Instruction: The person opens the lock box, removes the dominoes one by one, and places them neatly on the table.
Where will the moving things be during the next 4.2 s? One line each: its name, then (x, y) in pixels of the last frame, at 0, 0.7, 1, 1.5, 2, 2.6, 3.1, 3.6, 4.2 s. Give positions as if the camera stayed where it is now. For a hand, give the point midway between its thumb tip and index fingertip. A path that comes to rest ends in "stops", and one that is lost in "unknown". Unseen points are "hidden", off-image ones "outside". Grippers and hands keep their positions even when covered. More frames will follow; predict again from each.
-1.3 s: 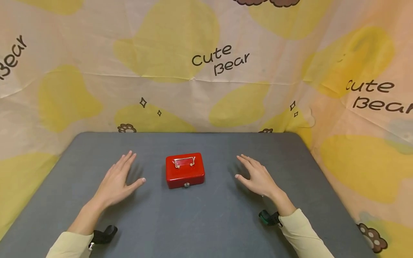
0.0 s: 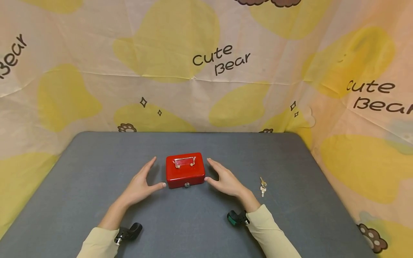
red metal lock box: (185, 171) (185, 171) (185, 171) (185, 170) (187, 171) (191, 170) (192, 169) stops
left hand: (158, 171) (165, 171) (168, 171) (168, 171) (170, 171) (174, 169) (175, 168) stops
right hand: (204, 170) (198, 168) (198, 168) (198, 168) (199, 169) (203, 166) (204, 165) (205, 163) (205, 161)

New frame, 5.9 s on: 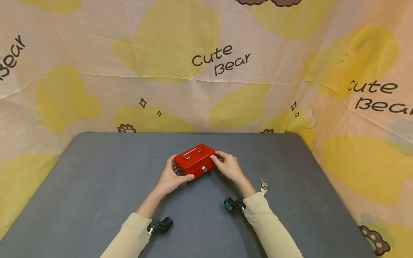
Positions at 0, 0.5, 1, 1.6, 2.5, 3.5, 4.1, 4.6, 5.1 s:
small silver keys on a ring: (264, 186) (264, 186) (264, 186) (264, 186) (262, 188) (261, 192) (258, 188) (253, 183) (247, 174)
right hand: (209, 155) (213, 155) (232, 157) (253, 167) (263, 182) (260, 188) (258, 189) (254, 178) (248, 173)

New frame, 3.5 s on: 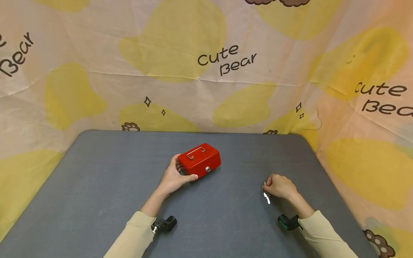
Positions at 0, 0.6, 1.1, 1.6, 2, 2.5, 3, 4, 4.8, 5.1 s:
small silver keys on a ring: (266, 193) (263, 189) (258, 184) (252, 175) (249, 168) (243, 168) (233, 168) (217, 172) (214, 171) (213, 171)
right hand: (264, 189) (262, 190) (258, 179) (251, 173) (248, 169) (240, 169) (233, 168) (217, 173) (213, 173) (212, 173)

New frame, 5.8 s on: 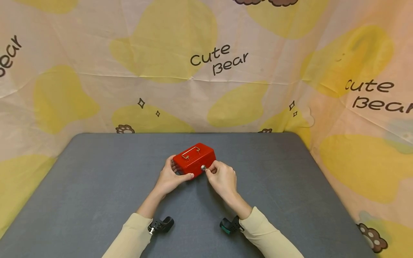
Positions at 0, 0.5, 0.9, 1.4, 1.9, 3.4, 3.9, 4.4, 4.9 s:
right hand: (206, 171) (205, 171) (203, 170) (204, 173) (204, 173) (208, 173) (217, 164) (212, 155) (206, 154)

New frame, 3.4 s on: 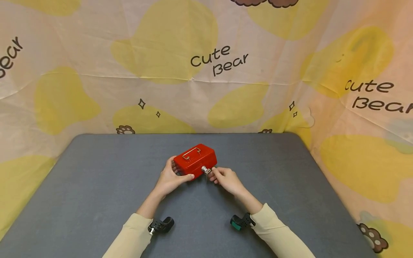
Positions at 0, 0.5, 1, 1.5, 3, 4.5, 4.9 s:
red metal lock box: (195, 162) (195, 162) (195, 161) (195, 162) (200, 167) (204, 172) (204, 174)
small silver keys on a ring: (208, 173) (207, 172) (208, 172) (207, 173) (207, 181) (207, 190) (205, 194)
left hand: (183, 165) (183, 166) (183, 166) (183, 165) (184, 168) (186, 173) (187, 174)
right hand: (208, 173) (217, 165) (213, 155) (206, 154) (210, 163) (215, 170) (215, 172)

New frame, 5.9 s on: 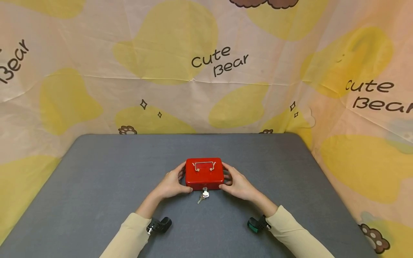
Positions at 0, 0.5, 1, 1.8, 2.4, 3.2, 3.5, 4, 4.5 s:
left hand: (188, 175) (188, 176) (187, 175) (188, 175) (188, 174) (187, 169) (187, 167) (187, 162) (185, 159)
right hand: (218, 175) (218, 176) (218, 174) (216, 175) (216, 174) (216, 168) (216, 166) (216, 162) (216, 157)

